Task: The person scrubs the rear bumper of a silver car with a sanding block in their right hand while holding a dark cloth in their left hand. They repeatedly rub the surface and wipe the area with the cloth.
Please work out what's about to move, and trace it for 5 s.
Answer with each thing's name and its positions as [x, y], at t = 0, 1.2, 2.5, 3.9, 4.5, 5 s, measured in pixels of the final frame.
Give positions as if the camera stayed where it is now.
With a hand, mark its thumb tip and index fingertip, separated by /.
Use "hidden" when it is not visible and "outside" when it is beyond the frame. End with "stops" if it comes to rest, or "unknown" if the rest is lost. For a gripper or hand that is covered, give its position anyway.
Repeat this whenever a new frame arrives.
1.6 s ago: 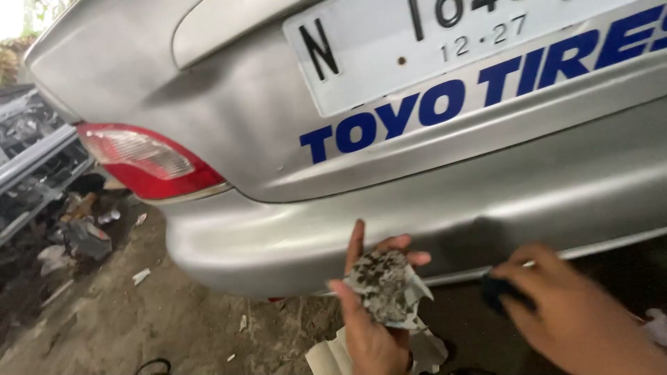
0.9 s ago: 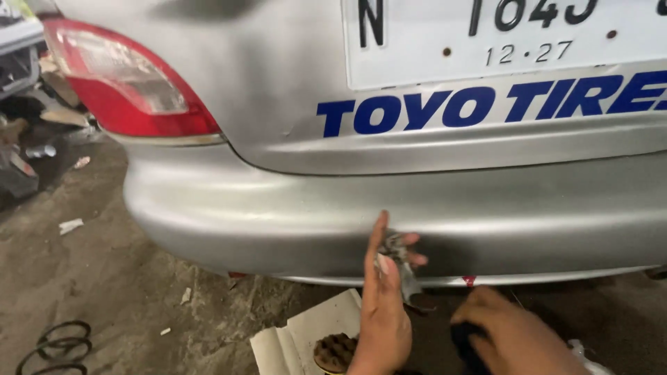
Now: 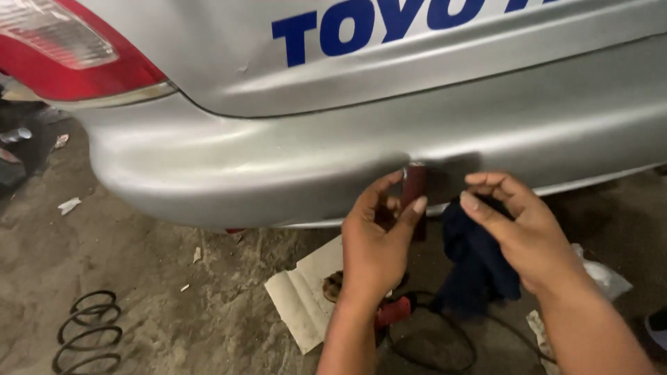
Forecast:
worn folded sandpaper: [415, 196] [542, 165] [569, 156] [484, 138] [498, 132] [652, 122]
dark blue cloth: [477, 255] [495, 260] [405, 166] [395, 162] [396, 162] [517, 138]
left hand: [418, 202]/[402, 175] [472, 253]/[472, 247] [395, 198]/[388, 170] [398, 190]/[389, 153] [403, 184]/[389, 151] [536, 163]/[550, 112]
right hand: [466, 200]/[466, 185] [562, 173]/[564, 157] [538, 178]/[574, 134] [469, 167]/[461, 143] [468, 161]/[475, 131] [606, 142]/[619, 118]

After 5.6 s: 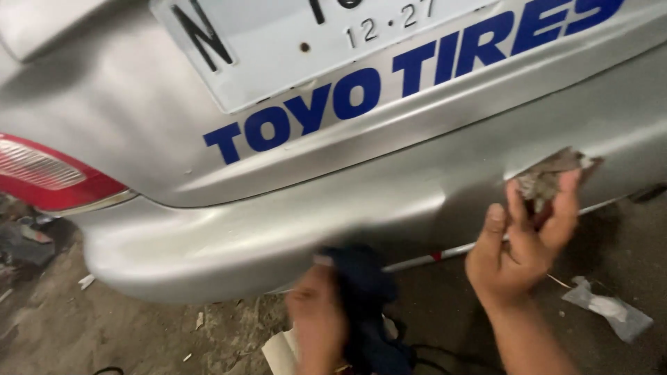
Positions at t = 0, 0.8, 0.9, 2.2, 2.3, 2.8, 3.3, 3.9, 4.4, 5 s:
worn folded sandpaper: [550, 179] [492, 177] [483, 178] [407, 196] [399, 191] [370, 208] [337, 227] [368, 206] stops
dark blue cloth: [363, 302] [324, 220] [339, 217] [257, 245] [259, 242] [258, 225] [287, 214] [297, 247] [293, 247] [312, 248]
left hand: [324, 263]/[327, 301] [343, 200]/[333, 182] [369, 194]/[354, 174] [274, 213]/[273, 231] [265, 211]/[266, 227] [261, 192]/[267, 206] [296, 206]/[296, 195] [330, 243]/[314, 218] [323, 240]/[299, 217] [324, 251]/[323, 220]
right hand: [499, 205]/[505, 183] [462, 211]/[465, 190] [453, 213]/[453, 193] [389, 228]/[387, 200] [384, 228]/[381, 192] [335, 286]/[361, 246] [337, 246]/[330, 221] [371, 241]/[355, 212] [358, 247]/[353, 210] [372, 247]/[358, 212]

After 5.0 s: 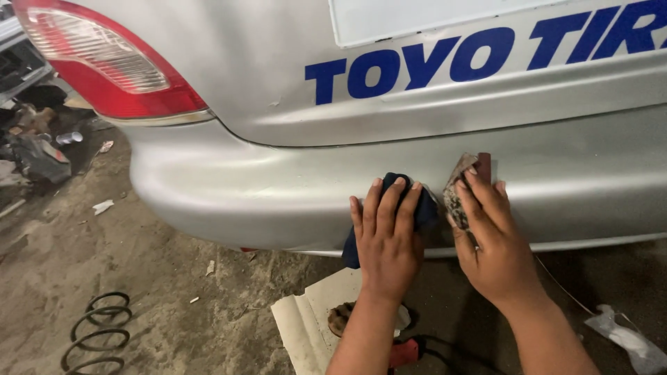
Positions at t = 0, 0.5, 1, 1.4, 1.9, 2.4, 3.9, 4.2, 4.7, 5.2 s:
worn folded sandpaper: [467, 186] [456, 192] [434, 191] [431, 190] [438, 191] [492, 182] [466, 197] [482, 194] [509, 189] [483, 192]
dark blue cloth: [396, 214] [365, 206] [362, 205] [363, 205] [363, 206] [364, 208] [404, 208] [404, 208] [454, 206] [423, 200]
left hand: [407, 220]/[418, 186] [379, 216]/[371, 181] [383, 215]/[373, 182] [384, 221]/[375, 180] [387, 222]/[375, 180] [391, 215]/[373, 178] [414, 223]/[415, 184] [416, 223]/[415, 184] [466, 231]/[482, 182] [425, 222]/[435, 178]
right hand: [458, 226]/[459, 186] [449, 228]/[440, 197] [428, 222]/[417, 195] [422, 225]/[412, 193] [430, 229]/[425, 191] [480, 210]/[484, 179] [463, 211]/[466, 189] [470, 219]/[490, 188] [506, 219]/[513, 193] [494, 218]/[486, 192]

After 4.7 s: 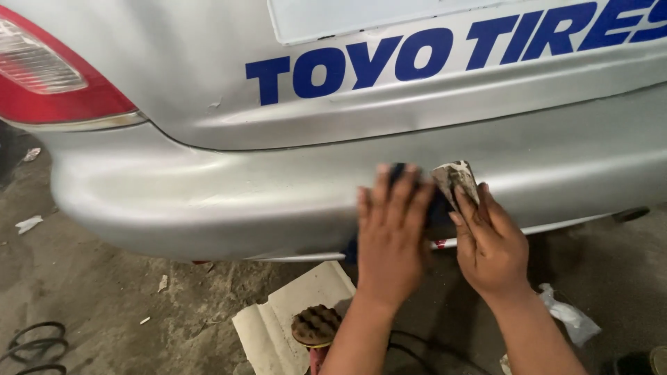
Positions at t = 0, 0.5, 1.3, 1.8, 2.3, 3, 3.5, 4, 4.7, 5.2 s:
worn folded sandpaper: [457, 186] [433, 191] [469, 179] [510, 176] [485, 174] [468, 178] [477, 180] [472, 176] [391, 188] [404, 184]
dark blue cloth: [406, 206] [376, 202] [379, 197] [450, 192] [369, 197] [362, 198] [425, 199] [360, 205] [325, 212] [325, 213]
left hand: [420, 230]/[432, 181] [380, 224]/[387, 179] [390, 213]/[381, 170] [458, 214]/[485, 173] [372, 203]/[365, 167] [367, 207]/[367, 170] [439, 230]/[458, 180] [371, 219]/[361, 174] [343, 232]/[325, 183] [342, 232]/[326, 183]
right hand: [457, 216]/[461, 190] [445, 216]/[436, 190] [462, 208]/[468, 184] [503, 204]/[507, 182] [485, 201]/[483, 176] [475, 200]/[476, 174] [473, 214]/[478, 187] [466, 210]/[471, 188] [391, 223]/[389, 195] [406, 217]/[406, 188]

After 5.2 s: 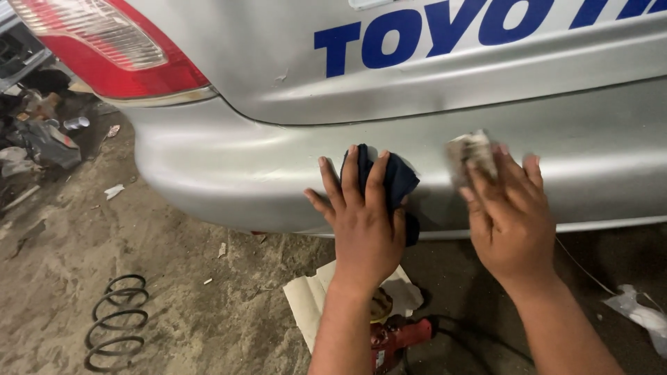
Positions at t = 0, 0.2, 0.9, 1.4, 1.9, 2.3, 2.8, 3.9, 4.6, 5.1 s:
worn folded sandpaper: [471, 159] [470, 160] [492, 158] [475, 154] [460, 166] [488, 153] [444, 167] [627, 142] [361, 146] [382, 143]
dark blue cloth: [382, 187] [382, 187] [419, 183] [373, 182] [373, 181] [406, 177] [382, 181] [523, 163] [311, 171] [315, 168]
left hand: [399, 207]/[386, 156] [399, 205]/[386, 155] [447, 203]/[441, 153] [382, 195]/[372, 152] [382, 194]/[372, 151] [420, 216]/[432, 150] [381, 186]/[373, 146] [568, 163]/[579, 131] [322, 168]/[315, 140] [322, 171]/[316, 142]
right hand: [470, 194]/[474, 163] [472, 193]/[471, 167] [494, 201]/[490, 170] [471, 191]/[474, 162] [474, 198]/[466, 169] [491, 194]/[485, 161] [451, 205]/[445, 172] [590, 168]/[608, 134] [351, 180]/[357, 152] [354, 214]/[378, 140]

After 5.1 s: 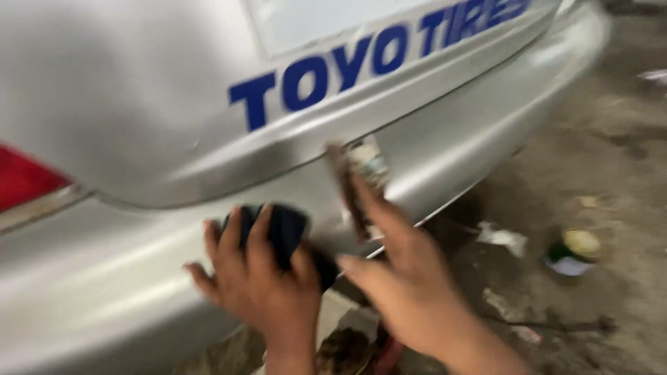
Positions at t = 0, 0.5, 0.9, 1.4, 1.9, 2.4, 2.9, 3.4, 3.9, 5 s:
worn folded sandpaper: [357, 185] [361, 256] [355, 217] [423, 190] [367, 216] [304, 250] [323, 229] [324, 226] [312, 238] [279, 250]
dark blue cloth: [282, 242] [270, 241] [272, 268] [356, 235] [255, 291] [260, 293] [248, 291] [245, 296] [241, 287] [254, 298]
left hand: [293, 241]/[270, 213] [293, 241]/[275, 211] [277, 269]/[250, 235] [369, 249]/[370, 207] [270, 279]/[203, 264] [273, 288]/[224, 256] [279, 284]/[224, 262] [258, 282]/[203, 261] [268, 282]/[212, 250] outside
right hand: [362, 270]/[350, 185] [342, 256]/[345, 243] [373, 255]/[353, 225] [418, 233]/[415, 199] [374, 252]/[364, 220] [336, 267]/[309, 247] [345, 256]/[325, 236] [344, 258]/[323, 234] [338, 265]/[315, 244] [287, 273]/[278, 246]

